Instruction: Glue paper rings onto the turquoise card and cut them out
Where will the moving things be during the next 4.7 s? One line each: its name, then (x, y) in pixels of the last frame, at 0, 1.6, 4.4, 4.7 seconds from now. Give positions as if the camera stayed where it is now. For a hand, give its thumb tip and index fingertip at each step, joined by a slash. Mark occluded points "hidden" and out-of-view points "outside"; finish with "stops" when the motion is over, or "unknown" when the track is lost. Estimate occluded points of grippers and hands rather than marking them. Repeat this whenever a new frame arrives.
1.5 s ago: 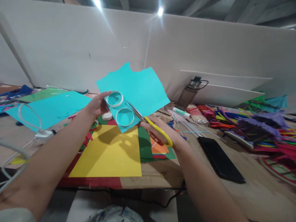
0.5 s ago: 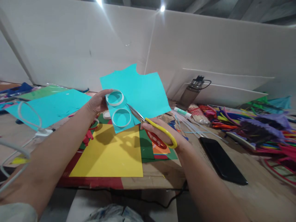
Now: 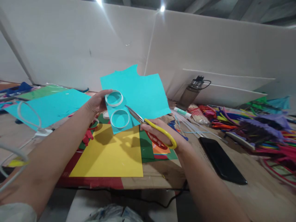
turquoise card sheet: (137, 95) (114, 81) (114, 81) (122, 82)
yellow and red scissors: (153, 128) hidden (144, 127) (143, 133)
white paper ring on turquoise square: (120, 118) (145, 89) (135, 99) (125, 101)
white paper ring: (114, 98) (123, 93) (119, 94) (113, 93)
left hand: (113, 90)/(112, 94) (116, 89)/(119, 89) (112, 90)/(115, 92) (106, 85)/(110, 88)

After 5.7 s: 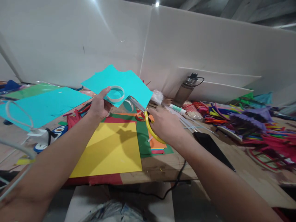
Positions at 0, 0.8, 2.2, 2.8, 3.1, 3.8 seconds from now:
turquoise card sheet: (118, 84) (120, 86) (117, 74) (110, 75) (111, 69) (112, 80)
yellow and red scissors: (148, 120) (147, 121) (132, 148) (132, 148) (132, 148) (128, 148)
white paper ring on turquoise square: (129, 105) (128, 111) hidden (146, 108) (124, 120) (114, 132)
white paper ring: (115, 94) (117, 97) (104, 88) (103, 86) (104, 84) (113, 92)
left hand: (110, 86)/(109, 88) (113, 88)/(113, 90) (97, 83)/(100, 84) (94, 81)/(99, 83) (94, 79)/(98, 81) (107, 87)/(106, 89)
right hand: (151, 117)/(148, 113) (152, 119)/(148, 116) (130, 121)/(128, 124) (152, 110)/(152, 113) (131, 119)/(131, 122) (138, 154)/(130, 144)

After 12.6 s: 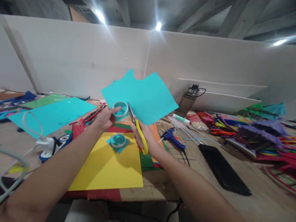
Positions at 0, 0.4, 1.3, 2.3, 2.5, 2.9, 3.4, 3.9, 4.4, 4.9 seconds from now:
turquoise card sheet: (140, 97) (143, 98) hidden (139, 103) (139, 105) (140, 106) (140, 109) (144, 107) (143, 107) (144, 109)
white paper ring: (120, 110) (120, 110) hidden (117, 113) (116, 113) (114, 114) (116, 113) (120, 110) stops

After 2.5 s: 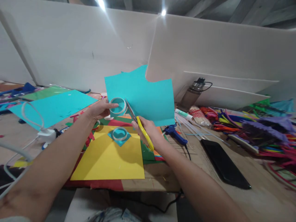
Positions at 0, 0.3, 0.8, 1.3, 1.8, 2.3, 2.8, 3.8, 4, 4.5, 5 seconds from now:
turquoise card sheet: (142, 97) (142, 99) (141, 102) (146, 100) (145, 100) (147, 102) (147, 103) (146, 102) (146, 102) (145, 100) (145, 96)
left hand: (120, 105)/(121, 103) (119, 106)/(117, 104) (117, 100)/(118, 102) (124, 99)/(122, 98) (126, 101)/(123, 101) (125, 101)/(123, 101) (125, 102)/(123, 101) (124, 105)/(122, 103) (123, 105)/(122, 103) (123, 104)/(122, 102) (121, 100)/(120, 98)
right hand: (132, 123)/(136, 127) (131, 124)/(135, 129) (132, 122)/(137, 128) (134, 120)/(139, 126) (133, 122)/(138, 125) (133, 121)/(138, 126) (133, 121)/(138, 127) (132, 121)/(137, 126) (132, 122)/(137, 127) (131, 120)/(137, 125) (130, 117)/(136, 123)

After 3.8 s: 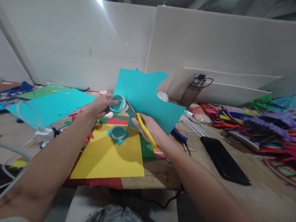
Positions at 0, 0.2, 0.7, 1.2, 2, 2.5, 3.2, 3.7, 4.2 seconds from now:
turquoise card sheet: (145, 99) (145, 99) (144, 97) (144, 94) (145, 84) (139, 82) (141, 83) (139, 74) (135, 73)
yellow and red scissors: (141, 122) (141, 122) (140, 121) (139, 118) (139, 113) (134, 110) (139, 106) stops
white paper ring: (117, 104) (117, 103) (117, 102) (114, 98) (115, 88) (115, 81) (121, 77) (126, 66) (119, 68)
left hand: (122, 102)/(121, 101) (121, 102)/(120, 101) (122, 101)/(120, 100) (119, 98)/(119, 96) (118, 86)/(117, 85) (116, 81)/(113, 81) (124, 78)/(116, 76) (128, 67)/(123, 64) (123, 69)/(117, 67)
right hand: (131, 119)/(136, 124) (130, 119)/(136, 125) (130, 118)/(136, 123) (129, 115)/(135, 121) (129, 106)/(132, 112) (125, 103)/(129, 109) (131, 98)/(134, 107) (136, 94)/(135, 103) (134, 95)/(133, 104)

